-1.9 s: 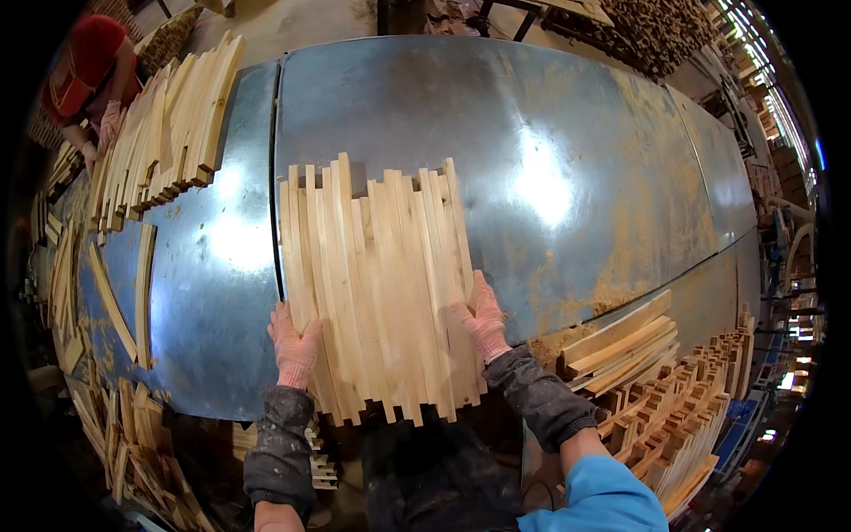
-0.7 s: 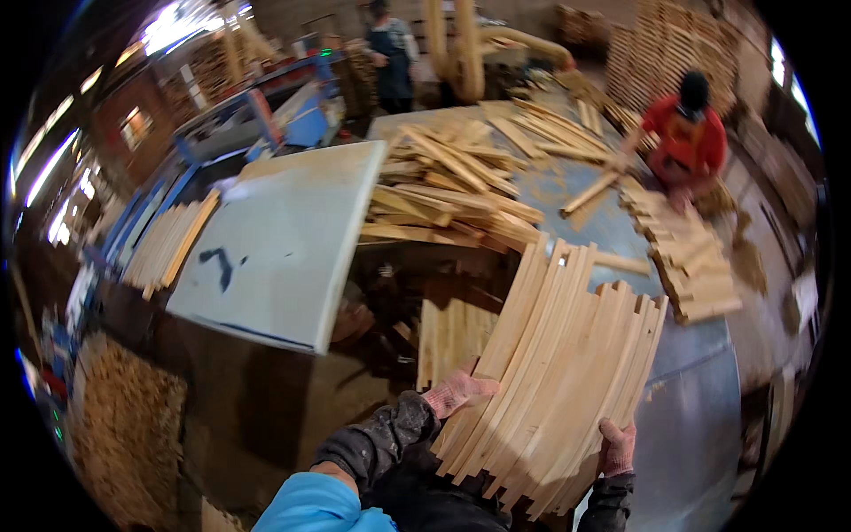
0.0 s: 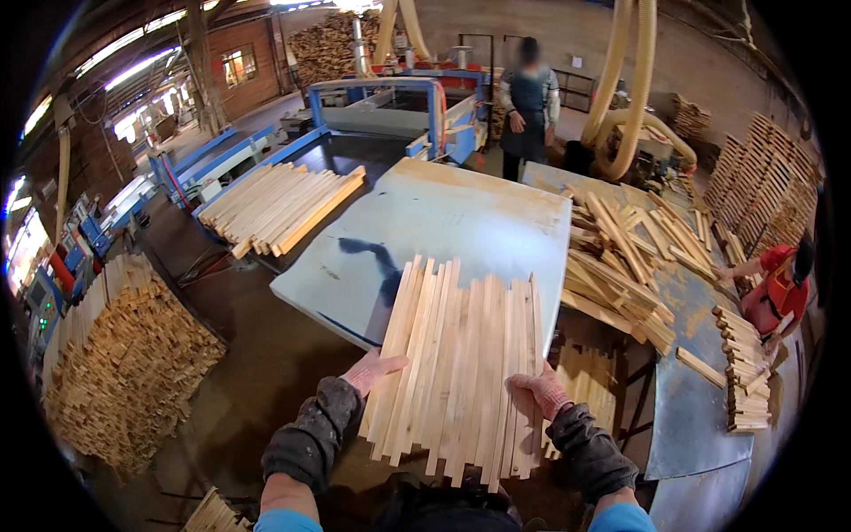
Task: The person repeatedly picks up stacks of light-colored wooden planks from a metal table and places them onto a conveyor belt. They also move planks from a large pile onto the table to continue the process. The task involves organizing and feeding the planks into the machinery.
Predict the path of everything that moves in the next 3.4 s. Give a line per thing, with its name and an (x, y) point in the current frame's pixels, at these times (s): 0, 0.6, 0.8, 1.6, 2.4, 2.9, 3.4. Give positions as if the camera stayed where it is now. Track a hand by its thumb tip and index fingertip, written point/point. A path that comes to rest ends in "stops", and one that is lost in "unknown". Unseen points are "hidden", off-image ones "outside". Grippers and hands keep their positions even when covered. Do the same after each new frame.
bundle of light wooden planks: (459, 370) (418, 288) (408, 274) (392, 249) (415, 259) stops
row of light wooden planks: (282, 206) (282, 206) (282, 206) (281, 214) (290, 223) (290, 222) (303, 188)
left hand: (405, 364)/(405, 361) (379, 275)/(371, 276) (371, 260)/(361, 261) (328, 237)/(328, 213) (213, 202)/(205, 187) (210, 201)/(206, 187) (219, 204)/(222, 202)
right hand: (515, 379)/(521, 365) (462, 293)/(475, 287) (448, 275)/(461, 270) (352, 238)/(380, 227) (366, 256)/(379, 237) (345, 227)/(364, 226) (346, 222)/(362, 226)

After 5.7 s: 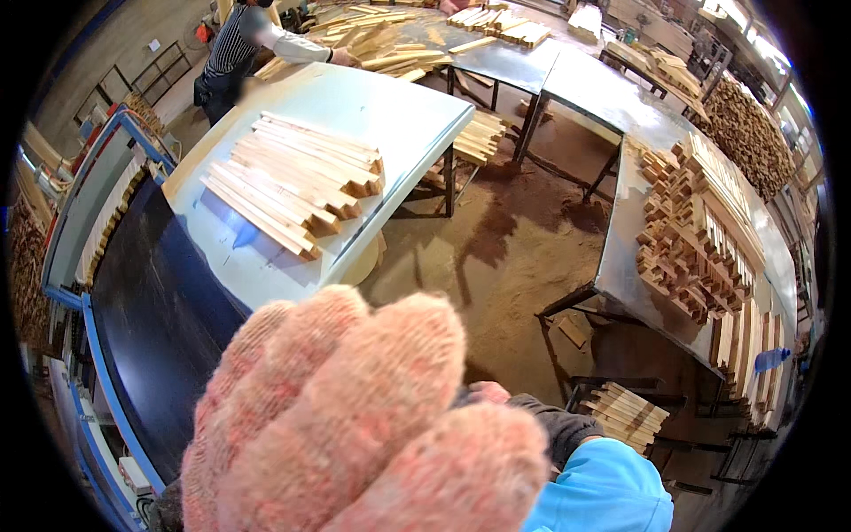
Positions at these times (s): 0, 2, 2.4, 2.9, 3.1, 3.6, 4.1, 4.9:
left hand: (536, 492)/(466, 286) (327, 399)/(314, 353) unknown
right hand: (469, 400)/(465, 396) (485, 384)/(486, 384) (446, 384)/(447, 389) (442, 402)/(443, 399) (445, 382)/(446, 380) (372, 369)/(372, 366) (378, 512)/(378, 506) unknown

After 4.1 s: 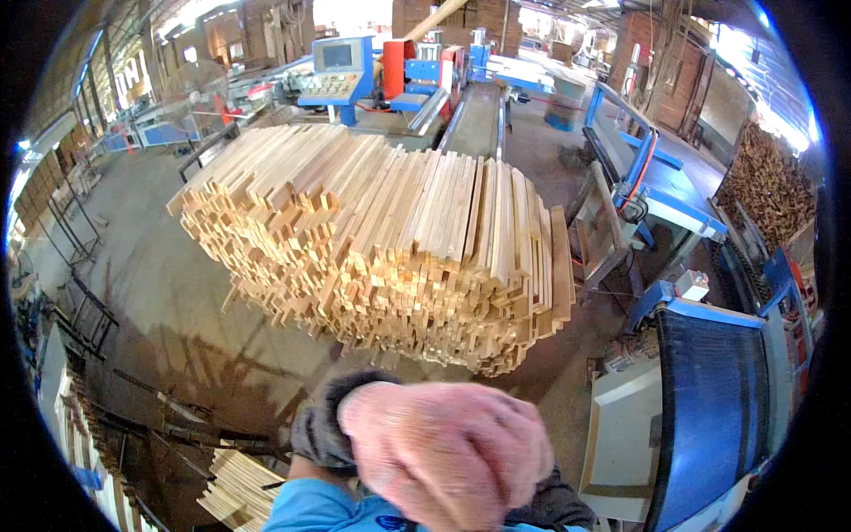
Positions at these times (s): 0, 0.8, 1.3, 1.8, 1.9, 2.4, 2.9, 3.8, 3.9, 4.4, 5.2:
bundle of light wooden planks: (319, 173) (319, 173) (319, 173) (288, 179) (286, 174) (288, 169) (352, 180) (651, 467) (663, 464) (701, 411) (700, 371)
left hand: outside (223, 180)/(247, 179) (216, 181)/(218, 170) (255, 171)/(253, 164) (251, 164)/(255, 164) (240, 174)/(245, 173) (289, 147)/(305, 138) (662, 407)/(683, 400) (670, 409)/(687, 404) (695, 377)/(697, 368) (640, 384)/(635, 378)
right hand: (498, 437)/(497, 438) (330, 231)/(333, 218) (322, 161)/(343, 169) (318, 166)/(344, 186) (313, 166)/(341, 185) (303, 159)/(325, 176) (378, 212)/(430, 224) (611, 525)/outside (627, 522)/outside (687, 459)/(677, 477) (703, 421)/(701, 417)

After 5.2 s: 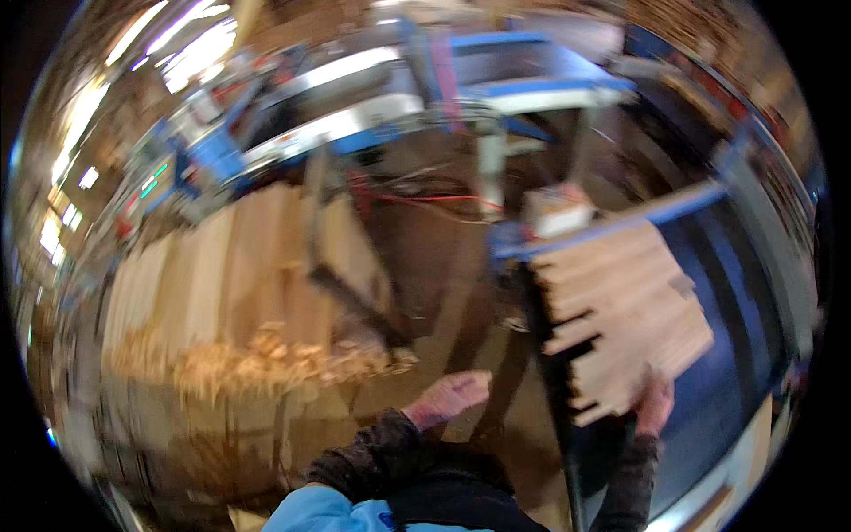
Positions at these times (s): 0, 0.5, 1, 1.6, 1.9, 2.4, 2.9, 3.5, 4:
bundle of light wooden planks: hidden (159, 291) (159, 291) (162, 297) (161, 297) (162, 297) (165, 300) (161, 329) (168, 366)
single wooden plank with a dark knot: hidden hidden hidden hidden hidden hidden hidden (136, 331) (147, 360)
left hand: (484, 394)/(489, 378) (302, 444)/(308, 435) (154, 389)/(148, 385) (133, 359)/(128, 355) (134, 357)/(121, 352) (138, 357)/(130, 350) (129, 339)/(132, 337) (135, 345)/(131, 339) (137, 369)/(139, 361)
right hand: (655, 377)/(653, 367) (414, 407)/(434, 386) (179, 353)/(189, 331) (169, 308)/(186, 304) (159, 306)/(182, 302) (170, 306)/(193, 298) (169, 298)/(190, 288) (152, 331)/(168, 306) (166, 369)/(192, 362)

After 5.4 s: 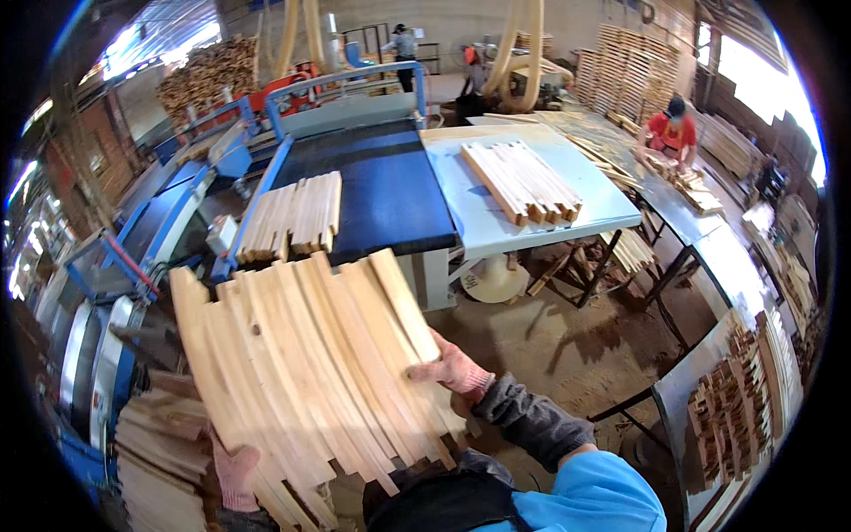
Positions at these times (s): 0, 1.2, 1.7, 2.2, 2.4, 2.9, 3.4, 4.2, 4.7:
bundle of light wooden planks: (323, 372) (406, 207) (401, 204) (395, 199) (396, 200) (395, 198) (397, 200) (385, 192) (385, 192)
single wooden plank with a dark knot: (273, 379) (386, 202) (375, 198) (372, 195) (374, 192) (375, 188) (350, 183) (407, 191) (421, 203)
left hand: (251, 449)/(216, 411) (366, 215)/(345, 220) (374, 205)/(362, 197) (389, 225)/(371, 208) (392, 222)/(369, 210) (385, 213)/(369, 204) (355, 197)/(352, 199) (295, 218)/(266, 209) (231, 242)/(212, 232)
right hand: (409, 375)/(407, 327) (447, 195)/(452, 193) (435, 195)/(453, 196) (430, 176)/(444, 169) (383, 168)/(382, 156) (360, 154)/(364, 152) (436, 198)/(440, 201) (403, 198)/(405, 200) (411, 207)/(416, 215)

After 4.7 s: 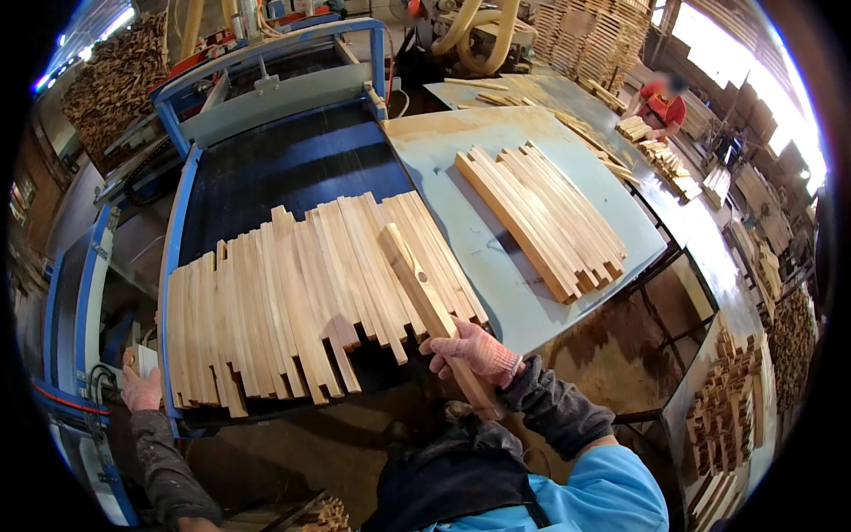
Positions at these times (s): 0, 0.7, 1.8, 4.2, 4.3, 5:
single wooden plank with a dark knot: (439, 319) (533, 344) (739, 417) hidden hidden hidden
left hand: (153, 374)/(124, 363) (518, 431)/(519, 416) (650, 391)/(648, 371) (568, 396)/(556, 404) (566, 401)/(556, 410) (534, 522)/(533, 521)
right hand: (431, 343)/(428, 330) (524, 377)/(523, 344) (736, 416)/(732, 417) (637, 347)/(630, 350) (635, 345)/(628, 348) (523, 454)/(511, 448)

